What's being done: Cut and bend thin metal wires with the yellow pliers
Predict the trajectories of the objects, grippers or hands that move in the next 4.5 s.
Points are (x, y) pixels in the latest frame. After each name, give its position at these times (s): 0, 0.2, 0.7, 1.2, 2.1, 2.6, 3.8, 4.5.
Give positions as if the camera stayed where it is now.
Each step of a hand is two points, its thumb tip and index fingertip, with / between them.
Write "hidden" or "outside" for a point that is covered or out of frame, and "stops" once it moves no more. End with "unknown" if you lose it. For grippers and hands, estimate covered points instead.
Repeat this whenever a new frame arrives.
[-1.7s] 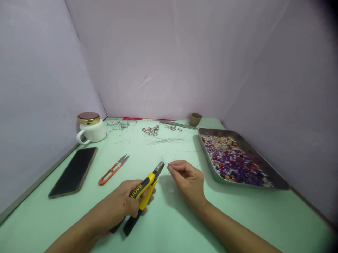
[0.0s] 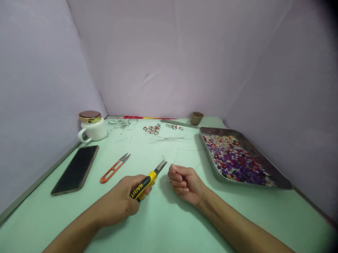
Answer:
yellow and black pliers: (147, 182) (147, 182) (124, 163) (146, 181) (141, 184) (142, 177) (136, 174) (136, 174)
thin metal wire: (168, 167) (169, 168) (169, 168) (168, 167) (168, 169) (170, 167) (154, 174) (156, 177)
left hand: (134, 206)/(143, 195) (133, 207)/(144, 197) (125, 181)/(132, 166) (131, 208)/(143, 196) (127, 201)/(135, 190) (144, 189)/(142, 189) (148, 175)/(147, 184) (151, 180)/(149, 189)
right hand: (171, 168)/(176, 173) (171, 170)/(176, 174) (170, 170)/(174, 176) (169, 169)/(174, 175) (170, 171)/(172, 176) (174, 166)/(174, 172) (163, 174)/(160, 173) (162, 173)/(163, 175)

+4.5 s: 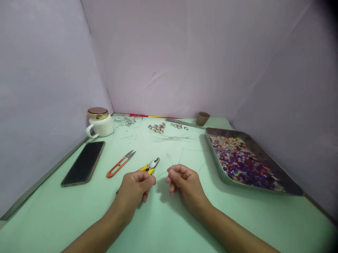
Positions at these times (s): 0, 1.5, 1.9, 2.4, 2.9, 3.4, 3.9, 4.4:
thin metal wire: (162, 174) (162, 183) (160, 184) (160, 184) (160, 182) (159, 183) (160, 185) (159, 186)
left hand: (156, 177)/(154, 185) (162, 189)/(163, 181) (161, 187)/(161, 190) (161, 187)/(159, 187) (161, 184)/(157, 183) (161, 182)/(157, 182) (160, 186)/(158, 187) (160, 186)/(158, 188)
right hand: (168, 171)/(169, 173) (162, 183)/(164, 186) (160, 185)/(162, 189) (161, 184)/(162, 188) (161, 181)/(160, 185) (161, 181)/(159, 183) (159, 184)/(161, 187) (159, 184)/(161, 189)

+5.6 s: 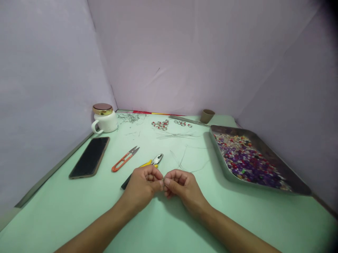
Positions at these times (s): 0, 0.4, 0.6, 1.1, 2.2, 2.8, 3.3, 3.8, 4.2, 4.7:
thin metal wire: (163, 181) (163, 181) (163, 181) (163, 181) (165, 179) (166, 182) (163, 186) (162, 186) (161, 188) (159, 192)
left hand: (165, 184)/(161, 180) (164, 183)/(161, 182) (165, 184)/(162, 182) (161, 183)/(163, 190) (162, 182)/(171, 187) (165, 180)/(162, 191) (159, 191)/(162, 192) (163, 183)/(162, 189) (160, 187)/(160, 192) (155, 194)/(158, 198)
right hand: (164, 179)/(165, 184) (163, 179)/(165, 185) (163, 180)/(165, 184) (163, 179)/(166, 186) (166, 180)/(166, 180) (167, 185)/(162, 189) (166, 190)/(161, 194) (168, 190)/(165, 193) (167, 191)/(163, 194) (167, 193)/(163, 199)

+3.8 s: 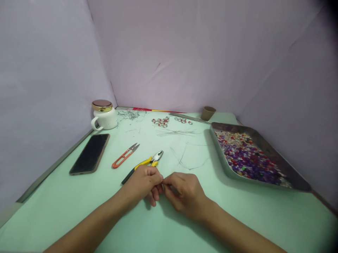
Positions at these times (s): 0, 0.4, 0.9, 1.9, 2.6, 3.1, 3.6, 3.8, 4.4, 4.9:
thin metal wire: (163, 182) (161, 184) (159, 188) (163, 174) (163, 180) (162, 180) (165, 180) (163, 182) (162, 185) (162, 186)
left hand: (163, 179)/(162, 186) (160, 183)/(160, 188) (155, 190)/(158, 194) (163, 173)/(163, 181) (160, 180)/(159, 190) (159, 182)/(159, 189) (160, 184)/(159, 190) (160, 183)/(159, 191) (159, 185)/(159, 189) (158, 187)/(158, 190)
right hand: (168, 187)/(165, 189) (167, 187)/(164, 190) (167, 189)/(163, 195) (163, 175)/(164, 172) (169, 186)/(160, 182) (168, 184)/(163, 186) (168, 185)/(170, 188) (167, 186)/(168, 187) (167, 189)/(166, 191) (166, 190)/(165, 194)

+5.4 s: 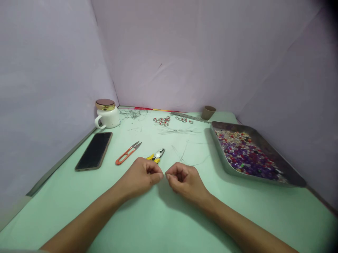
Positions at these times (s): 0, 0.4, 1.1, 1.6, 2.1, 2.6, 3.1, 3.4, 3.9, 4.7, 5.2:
yellow and black pliers: (153, 158) (153, 158) (153, 158) (153, 158) (153, 158) (153, 158) (153, 158) (153, 158) (153, 158) (159, 163) (167, 170)
thin metal wire: (164, 174) (164, 176) (164, 177) (164, 180) (166, 177) (163, 174) (165, 186) (163, 183) (163, 170) (180, 150) (181, 151)
left hand: (163, 176)/(162, 181) (161, 178)/(160, 182) (161, 178)/(160, 184) (157, 183)/(159, 190) (158, 179)/(160, 186) (161, 177)/(159, 181) (158, 185)/(159, 189) (160, 185)/(159, 189) (155, 163)/(150, 170) (149, 182)/(156, 177) (157, 192)/(171, 178)
right hand: (169, 177)/(169, 179) (168, 180)/(167, 182) (167, 181)/(168, 182) (167, 181)/(169, 185) (168, 177)/(175, 181) (169, 174)/(167, 168) (172, 194)/(170, 191) (167, 185)/(167, 190) (169, 174)/(172, 177) (182, 153)/(183, 156) (183, 153)/(184, 157)

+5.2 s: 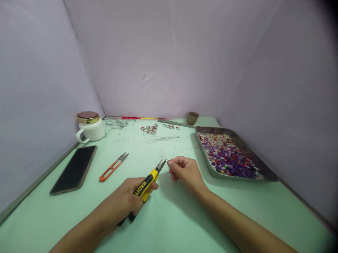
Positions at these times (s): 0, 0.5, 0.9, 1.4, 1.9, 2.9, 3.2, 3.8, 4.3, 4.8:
yellow and black pliers: (146, 185) (149, 185) (149, 186) (151, 187) (147, 182) (120, 162) (147, 185) (145, 183) (137, 181) (144, 185)
left hand: (140, 209)/(156, 190) (138, 212)/(154, 197) (137, 212)/(149, 198) (137, 211)/(146, 202) (135, 206)/(149, 193) (123, 180)/(127, 167) (136, 212)/(148, 198) (137, 204)/(145, 193) (129, 207)/(136, 193) (136, 210)/(143, 198)
right hand: (168, 163)/(169, 167) (168, 167)/(169, 171) (168, 169)/(168, 172) (169, 170)/(168, 171) (172, 169)/(170, 172) (171, 163)/(175, 170) (171, 166)/(172, 172) (172, 169)/(172, 175) stops

